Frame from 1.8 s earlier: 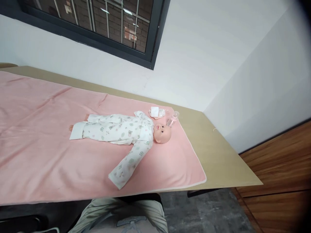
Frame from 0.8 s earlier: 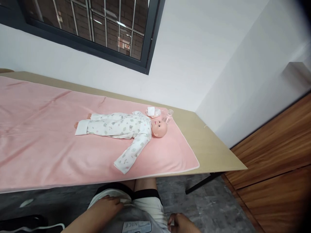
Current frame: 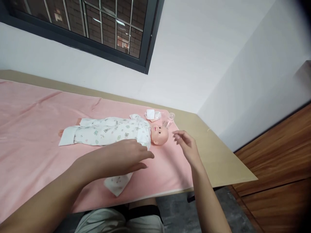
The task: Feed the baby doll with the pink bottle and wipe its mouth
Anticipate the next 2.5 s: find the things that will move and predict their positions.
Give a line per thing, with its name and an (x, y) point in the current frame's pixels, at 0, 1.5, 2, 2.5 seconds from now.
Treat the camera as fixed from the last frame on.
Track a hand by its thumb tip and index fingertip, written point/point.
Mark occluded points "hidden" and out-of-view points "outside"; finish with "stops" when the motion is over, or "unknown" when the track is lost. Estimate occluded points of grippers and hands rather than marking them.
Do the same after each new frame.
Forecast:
pink baby bottle: (168, 122) (168, 122) (167, 117) (150, 107)
clear bottle cap: (172, 116) (172, 117) (173, 112) (157, 102)
left hand: (142, 164)/(149, 162) (142, 120)/(134, 122) (145, 113)/(146, 113) (151, 113)/(153, 97)
right hand: (176, 136)/(173, 135) (168, 120)/(174, 113) (167, 114)/(173, 109) (149, 107)/(157, 95)

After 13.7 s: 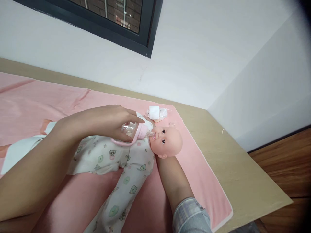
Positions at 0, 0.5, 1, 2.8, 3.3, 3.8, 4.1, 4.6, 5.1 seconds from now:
baby doll in white pajamas: hidden hidden (116, 147) (116, 148) (118, 150) (121, 152) (123, 153) (121, 147) (121, 147)
pink baby bottle: (134, 132) (123, 117) (114, 104) (102, 105) stops

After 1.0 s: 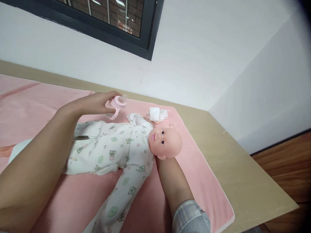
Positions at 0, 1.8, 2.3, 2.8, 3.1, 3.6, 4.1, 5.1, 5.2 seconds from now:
baby doll in white pajamas: (117, 148) (117, 149) (119, 151) (122, 153) (123, 154) (121, 148) stops
pink baby bottle: (115, 106) (103, 107) stops
white folded wipe: (155, 114) (155, 114) (155, 114) (155, 114) (155, 114) (155, 114) (154, 113) (162, 116) (164, 117)
left hand: (114, 107)/(120, 100) (174, 124)/(167, 128) unknown
right hand: (159, 129)/(158, 128) (143, 122)/(145, 114) unknown

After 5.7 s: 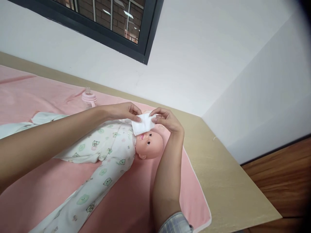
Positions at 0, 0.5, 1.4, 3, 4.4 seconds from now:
white folded wipe: (143, 124) (140, 119) (136, 143) (140, 131) (138, 137)
left hand: (142, 122)/(141, 124) (140, 115)/(140, 115) (139, 136)/(139, 141) (132, 127)/(142, 134) (136, 131)/(142, 137)
right hand: (152, 121)/(151, 116) (149, 120)/(144, 117) (150, 122)/(148, 121) stops

